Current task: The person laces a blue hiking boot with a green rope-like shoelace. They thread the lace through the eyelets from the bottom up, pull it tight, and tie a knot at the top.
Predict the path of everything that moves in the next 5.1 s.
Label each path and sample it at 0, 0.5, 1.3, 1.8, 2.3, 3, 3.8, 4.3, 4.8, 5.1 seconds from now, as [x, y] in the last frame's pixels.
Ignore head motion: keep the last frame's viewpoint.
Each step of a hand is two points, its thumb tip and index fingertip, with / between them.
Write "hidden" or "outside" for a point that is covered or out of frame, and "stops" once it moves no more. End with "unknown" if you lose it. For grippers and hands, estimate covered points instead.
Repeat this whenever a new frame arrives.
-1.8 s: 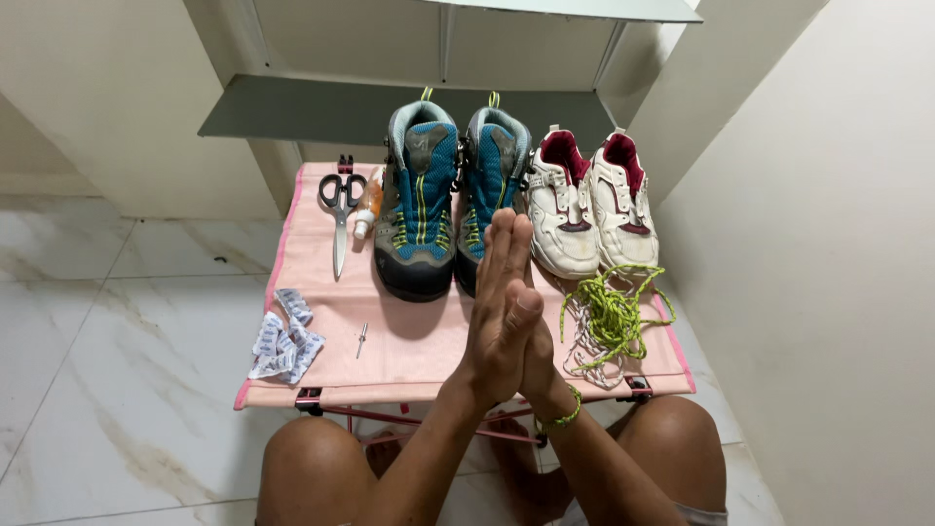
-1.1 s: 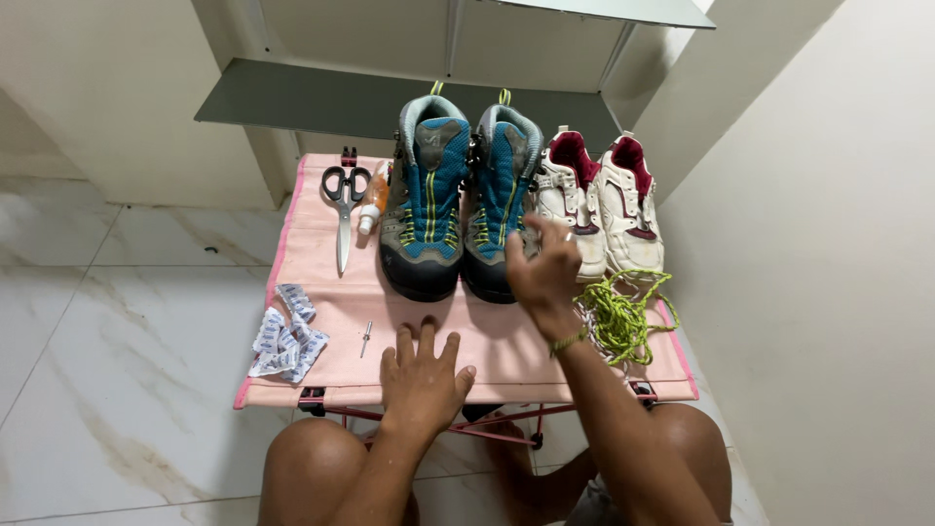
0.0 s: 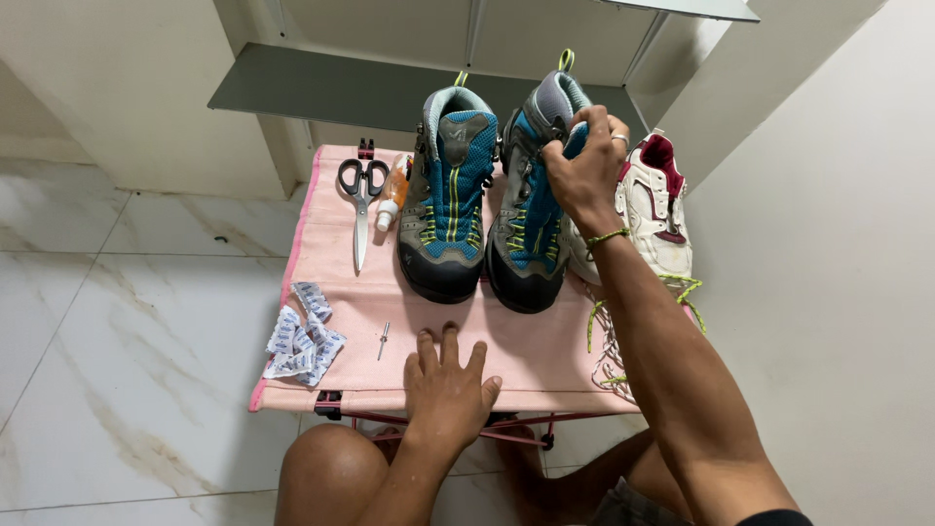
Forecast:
blue hiking boot: [535, 197] [533, 291] [543, 279] [536, 282] [545, 289] [552, 290] [546, 289] [553, 291] [559, 289] [562, 288]
left hand: [497, 379]/[478, 342] [482, 342]/[483, 317] [555, 279]/[521, 212] [537, 264]/[523, 251] [534, 270]/[524, 251] [542, 268]/[498, 256] [517, 261]/[481, 216] [513, 250]/[488, 231] [534, 266]/[493, 224] [541, 294]/[523, 251]
right hand: [561, 147]/[573, 128] [533, 225]/[559, 206] [567, 259]/[560, 229] [549, 274]/[568, 251] [549, 266]/[557, 194] [552, 251]/[575, 236] [554, 232]/[556, 196] [556, 229]/[588, 195] [545, 257]/[601, 213] [550, 284]/[564, 252]

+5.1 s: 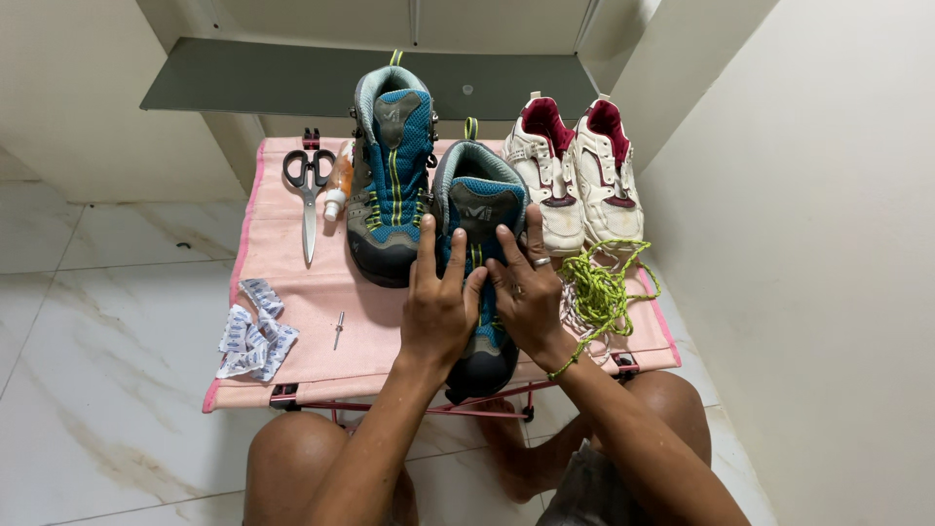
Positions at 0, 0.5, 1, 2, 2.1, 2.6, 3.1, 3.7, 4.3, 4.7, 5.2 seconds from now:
green rope-like shoelace: [596, 291] [596, 291] [596, 280] [514, 212] [494, 209] [469, 169] [455, 153] [463, 177] [426, 154] [434, 174] [435, 192]
left hand: [484, 269]/[461, 228] [497, 269]/[495, 247] [517, 278]/[520, 273] [504, 218]/[519, 233] [492, 221]/[505, 241] [494, 217]/[494, 231] [477, 201]/[489, 226] [512, 234]/[503, 205] [354, 173]/[365, 183] [527, 236]/[505, 185] [471, 233]/[463, 236]
right hand: [493, 259]/[500, 226] [577, 249]/[570, 249] [561, 273]/[555, 276] [508, 243]/[504, 219] [508, 232]/[501, 223] [510, 214]/[499, 206] [501, 214]/[487, 200] [499, 229]/[483, 219] [562, 198]/[557, 197] [506, 240]/[493, 220] [503, 228]/[501, 221]

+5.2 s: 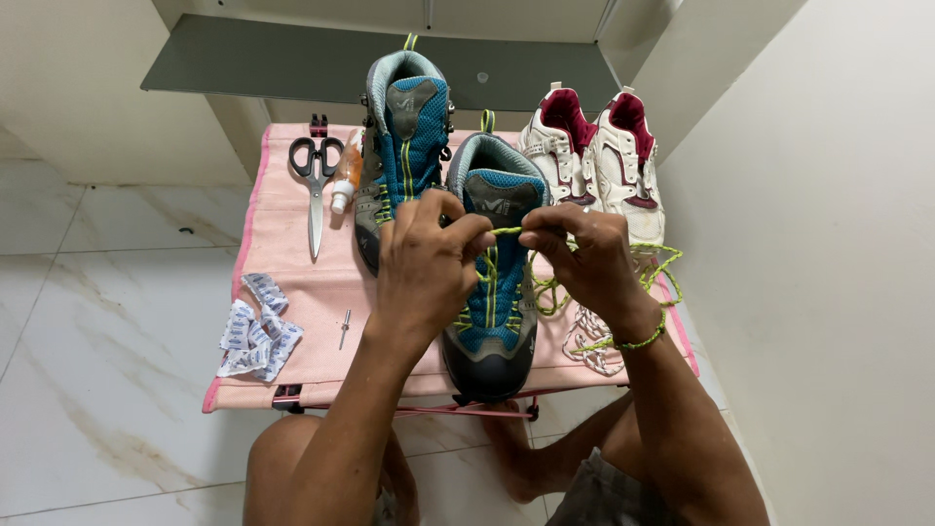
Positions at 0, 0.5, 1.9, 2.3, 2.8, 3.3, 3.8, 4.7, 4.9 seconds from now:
green rope-like shoelace: [505, 231] [380, 259] [504, 212] [370, 294] [369, 296] [496, 223] [501, 219] [361, 302] [482, 227]
left hand: [490, 234]/[481, 238] [536, 247]/[530, 180] [468, 214]/[466, 211] [522, 245]/[522, 206] [521, 248]/[512, 223] [466, 226]/[469, 221] [468, 221]/[471, 219] [527, 274]/[516, 217] [465, 223]/[459, 245]
right hand: [524, 230]/[523, 223] [522, 228]/[513, 228] [552, 206]/[538, 203] [521, 229]/[506, 223] [520, 237]/[509, 231] [531, 225]/[524, 220] [547, 216]/[539, 210] [505, 242]/[503, 232] [521, 229]/[521, 221]

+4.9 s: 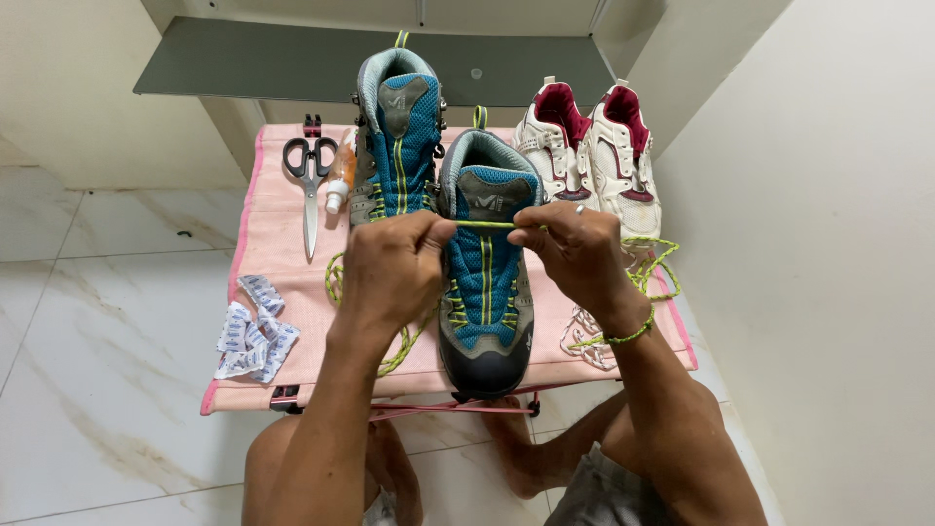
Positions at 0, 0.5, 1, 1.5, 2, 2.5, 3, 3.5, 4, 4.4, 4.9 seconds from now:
green rope-like shoelace: [475, 224] [360, 306] [352, 298] [368, 311] [364, 313] [369, 313] [368, 314] [366, 314] stops
left hand: [457, 220]/[453, 242] [519, 253]/[520, 194] [500, 247]/[482, 240] [518, 296]/[518, 259] [499, 289]/[497, 292] [493, 326]/[480, 333] [485, 315]/[477, 320] [482, 309]/[477, 313] [486, 289]/[494, 290] [477, 283]/[482, 287] [484, 329]/[475, 332]
right hand: [514, 225]/[514, 216] [503, 239]/[496, 235] [538, 244]/[533, 238] [513, 285]/[508, 275] [528, 273]/[522, 268] [502, 328]/[497, 315] [511, 319]/[507, 315] [519, 271]/[555, 215] [493, 255]/[551, 181] [489, 258]/[530, 201] [499, 320]/[495, 305]

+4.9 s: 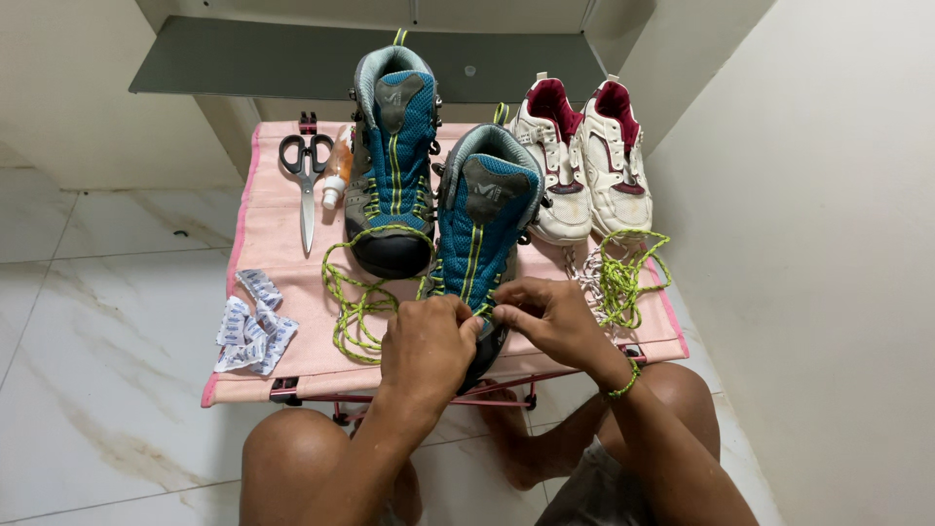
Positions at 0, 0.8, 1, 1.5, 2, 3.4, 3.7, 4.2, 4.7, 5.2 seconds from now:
left hand: [480, 320]/[470, 323] [467, 320]/[462, 328] [464, 323]/[456, 336] [464, 320]/[457, 335] [476, 331]/[468, 338] [466, 327]/[475, 318] [470, 325]/[470, 312] stops
right hand: [494, 311]/[490, 296] [487, 302]/[479, 297] [507, 287]/[502, 281] [493, 309]/[491, 300] [492, 310]/[489, 299] [483, 312]/[485, 308] [491, 310]/[487, 305] [489, 305]/[477, 292] [491, 301]/[476, 297] [492, 306]/[483, 301]

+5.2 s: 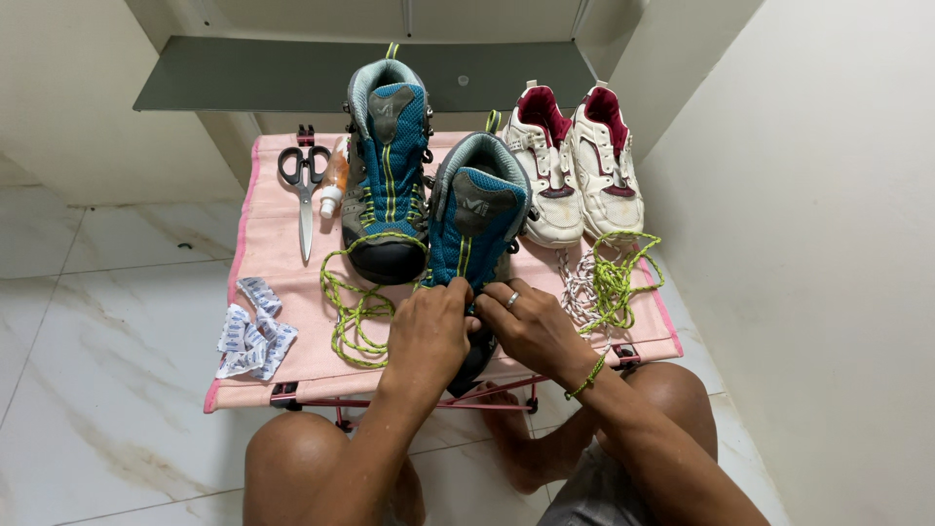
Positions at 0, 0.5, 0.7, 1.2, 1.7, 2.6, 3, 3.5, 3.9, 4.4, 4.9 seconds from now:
green rope-like shoelace: [359, 305] [355, 299] [345, 291] [347, 294] [359, 305] stops
left hand: [474, 319]/[463, 307] [465, 333]/[463, 316] [452, 308]/[439, 308] [453, 336]/[441, 316] [480, 335]/[469, 335] [435, 354]/[430, 354] [459, 310]/[464, 301] [488, 285]/[490, 288] [480, 285]/[476, 289] [494, 281]/[489, 286] [492, 271]/[491, 271]
right hand: [485, 306]/[476, 303] [503, 292]/[501, 280] [500, 300]/[501, 308] [479, 295]/[482, 296] [505, 274]/[503, 286] [457, 354]/[460, 338] [487, 307]/[483, 302] [483, 298]/[482, 276] [516, 281]/[514, 278] [503, 277]/[504, 277] [489, 271]/[489, 267]

